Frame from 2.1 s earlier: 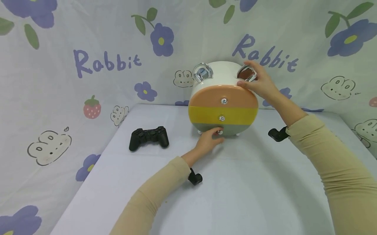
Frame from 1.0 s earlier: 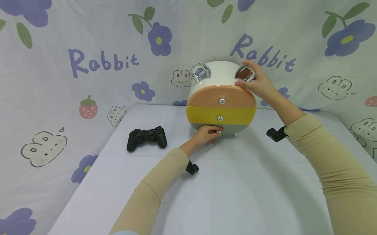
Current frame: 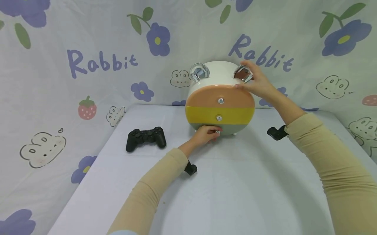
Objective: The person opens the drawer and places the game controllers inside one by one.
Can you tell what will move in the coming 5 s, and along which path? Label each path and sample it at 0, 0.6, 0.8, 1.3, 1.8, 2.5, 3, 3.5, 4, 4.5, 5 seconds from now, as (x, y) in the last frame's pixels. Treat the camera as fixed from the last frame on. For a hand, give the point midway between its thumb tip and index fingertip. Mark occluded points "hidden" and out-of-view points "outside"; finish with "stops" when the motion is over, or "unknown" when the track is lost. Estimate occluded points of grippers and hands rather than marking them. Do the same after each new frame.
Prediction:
gray-green drawer with silver knob: (220, 130) (219, 130) (219, 130) (219, 133) (219, 135) (220, 139) (220, 142) (220, 145) stops
left hand: (215, 133) (215, 134) (216, 135) (216, 139) (217, 144) (218, 154) (217, 159) (217, 164) (218, 169) (219, 172) (181, 136)

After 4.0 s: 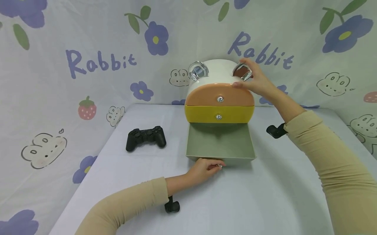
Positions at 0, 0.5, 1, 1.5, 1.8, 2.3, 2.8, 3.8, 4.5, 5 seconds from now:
black game controller: (145, 136) (145, 136) (145, 136) (145, 136) (145, 136) (146, 136) (146, 136) (149, 131) (167, 126) (190, 129)
left hand: (218, 168) (219, 171) (180, 135) (148, 126) (142, 129) (140, 133) (138, 135) (141, 130) (158, 126) (181, 129)

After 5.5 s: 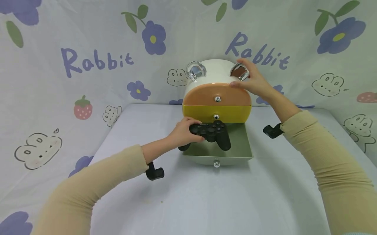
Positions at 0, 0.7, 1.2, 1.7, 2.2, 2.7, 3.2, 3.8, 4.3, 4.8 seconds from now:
black game controller: (206, 132) (214, 135) (214, 137) (214, 139) stops
left hand: (197, 132) (206, 134) (207, 136) (207, 138) (209, 140) (209, 139) (210, 141) (209, 157) (212, 173) (214, 170)

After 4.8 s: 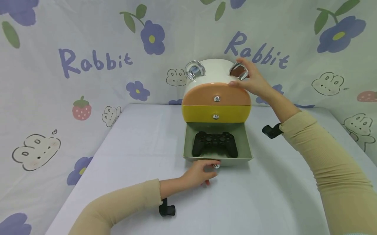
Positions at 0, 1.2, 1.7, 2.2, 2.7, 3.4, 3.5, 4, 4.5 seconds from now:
gray-green drawer with silver knob: (217, 147) (216, 139) (216, 137) (215, 133) (215, 130) stops
left hand: (214, 170) (212, 152) (213, 145) (212, 138) (212, 134) (212, 131) (211, 131) (211, 130) (204, 131)

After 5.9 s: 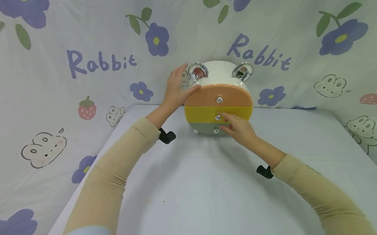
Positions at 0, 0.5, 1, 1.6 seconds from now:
left hand: (188, 74) (195, 70) stops

